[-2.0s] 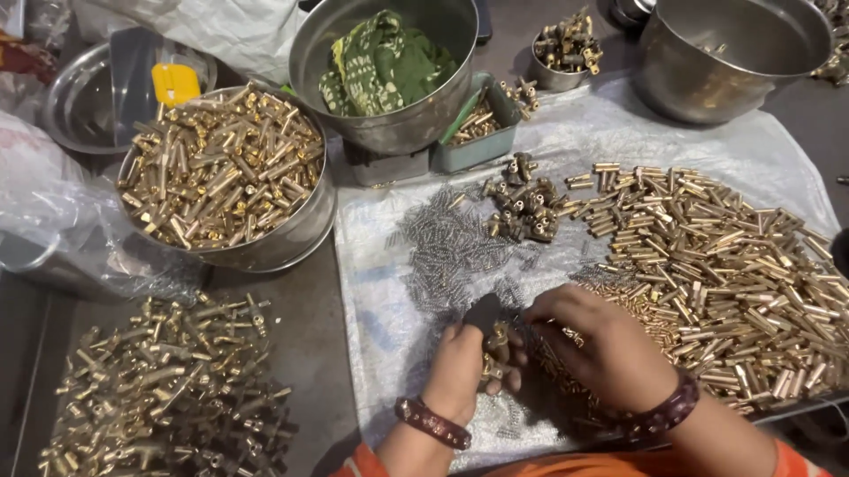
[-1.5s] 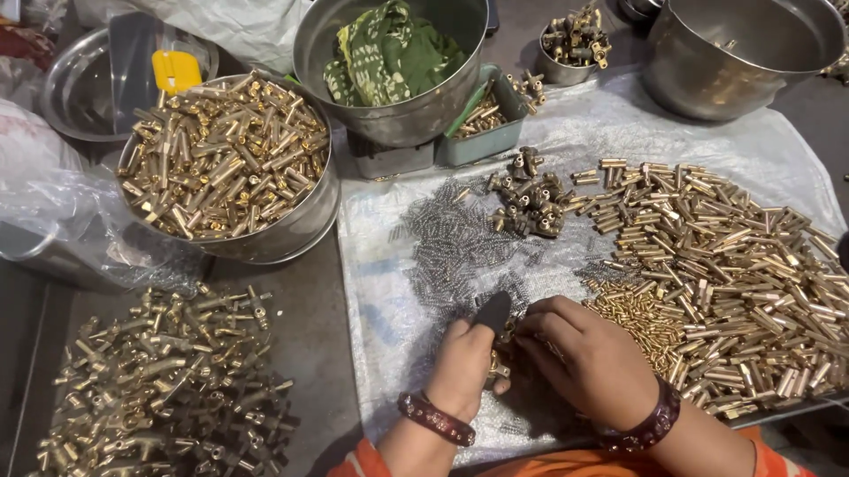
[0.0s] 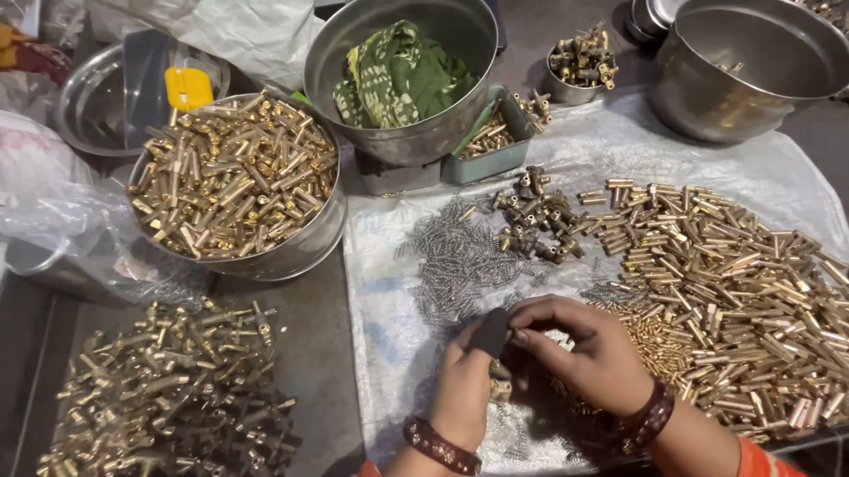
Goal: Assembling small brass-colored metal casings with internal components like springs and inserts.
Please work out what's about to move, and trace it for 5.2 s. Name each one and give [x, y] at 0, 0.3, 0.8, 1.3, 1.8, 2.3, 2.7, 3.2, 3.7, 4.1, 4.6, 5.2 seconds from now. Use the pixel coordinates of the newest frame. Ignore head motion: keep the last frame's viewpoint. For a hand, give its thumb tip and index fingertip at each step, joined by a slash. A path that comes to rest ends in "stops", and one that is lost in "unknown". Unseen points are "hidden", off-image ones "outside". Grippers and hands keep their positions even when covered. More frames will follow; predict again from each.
bunch of brass casings: [500, 374] [502, 348] [513, 349] [506, 350] [516, 358] [520, 354] [519, 357] [520, 357] [519, 362] [526, 383] [515, 373] [503, 373]
left hand: [493, 330]/[509, 321] [519, 367]/[516, 337] [521, 363]/[527, 328] [522, 346]/[528, 343] [538, 368]/[542, 356] [537, 374]/[551, 350] [536, 376]/[551, 352] [533, 381]/[550, 358] [545, 374]/[542, 360] [541, 365]/[556, 379] [516, 339]/[534, 359] [494, 318]/[524, 355]
right hand: [528, 338]/[521, 321] [567, 290]/[557, 272] [558, 286]/[555, 275] [548, 314]/[536, 296] [538, 348]/[534, 336] [618, 262]/[616, 242] [611, 247]/[614, 236] [607, 260]/[616, 244] [550, 333]/[542, 331] [548, 363]/[545, 346] [573, 351]/[559, 330] [569, 356]/[556, 328]

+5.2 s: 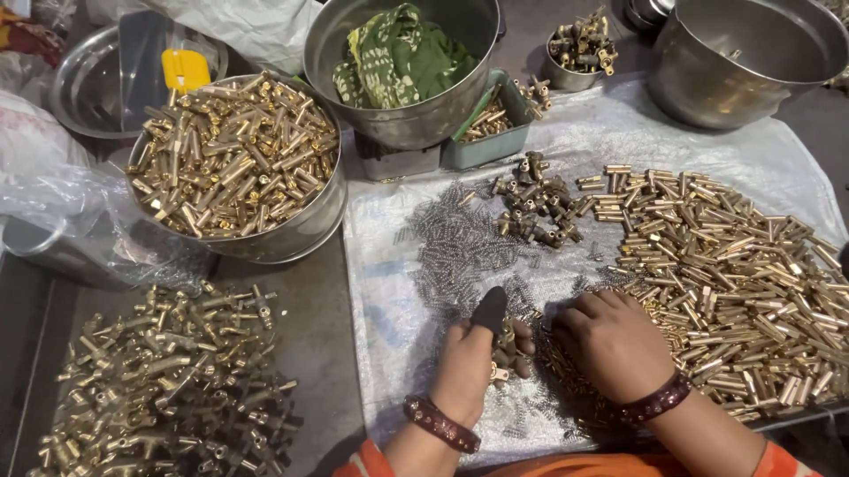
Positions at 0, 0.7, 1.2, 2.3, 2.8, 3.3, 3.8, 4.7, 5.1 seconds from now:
bunch of brass casings: [504, 354] [503, 360] [517, 364] [520, 336] [526, 337] [528, 337] [519, 333] [522, 330] [525, 343]
left hand: [497, 300]/[525, 336] [494, 315]/[509, 333] [531, 337]/[545, 342] [535, 329]/[546, 309] [545, 350]/[556, 329] [552, 353]/[551, 332] [536, 345]/[539, 325] [543, 342]/[545, 315] [546, 362]/[550, 340]
right hand: [569, 338]/[557, 311] [535, 353]/[530, 331] [548, 354]/[547, 337] [593, 251]/[597, 237] [591, 252]/[601, 239] [590, 253]/[594, 242] [568, 320]/[557, 303] [615, 265]/[622, 236] [628, 250]/[625, 236]

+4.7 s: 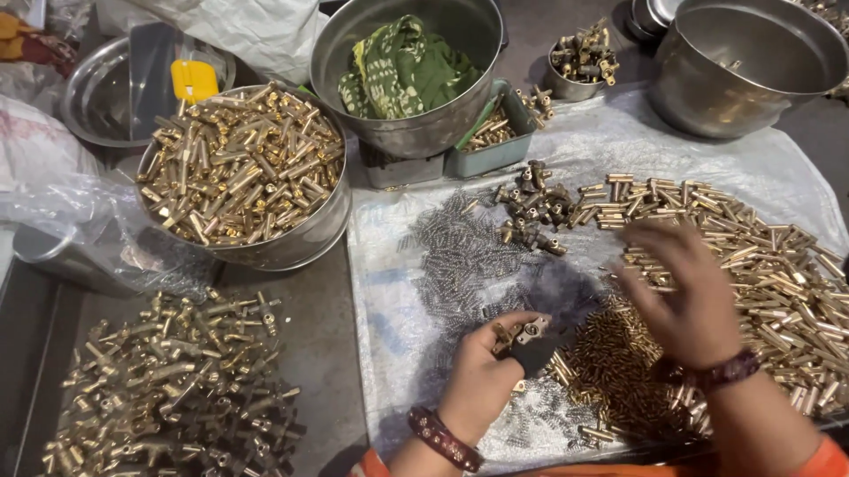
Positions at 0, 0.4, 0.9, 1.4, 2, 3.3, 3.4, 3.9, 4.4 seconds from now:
bunch of brass casings: [521, 337] [525, 349] [529, 347] [525, 349] [513, 364] [508, 365] [504, 365] [503, 363] [510, 361]
left hand: [543, 349]/[545, 321] [546, 369]/[550, 346] [549, 364]/[547, 341] [547, 370]/[547, 345] [519, 343]/[535, 337] [511, 319]/[533, 341] [506, 316]/[528, 329] [502, 320]/[512, 332] [504, 313]/[530, 343]
right hand: [614, 270]/[621, 241] [628, 255]/[624, 241] [597, 285]/[594, 273] [563, 337]/[543, 319] [619, 287]/[615, 264] [566, 320]/[561, 302] [550, 334]/[544, 315] [530, 350]/[532, 329] [553, 343]/[555, 330]

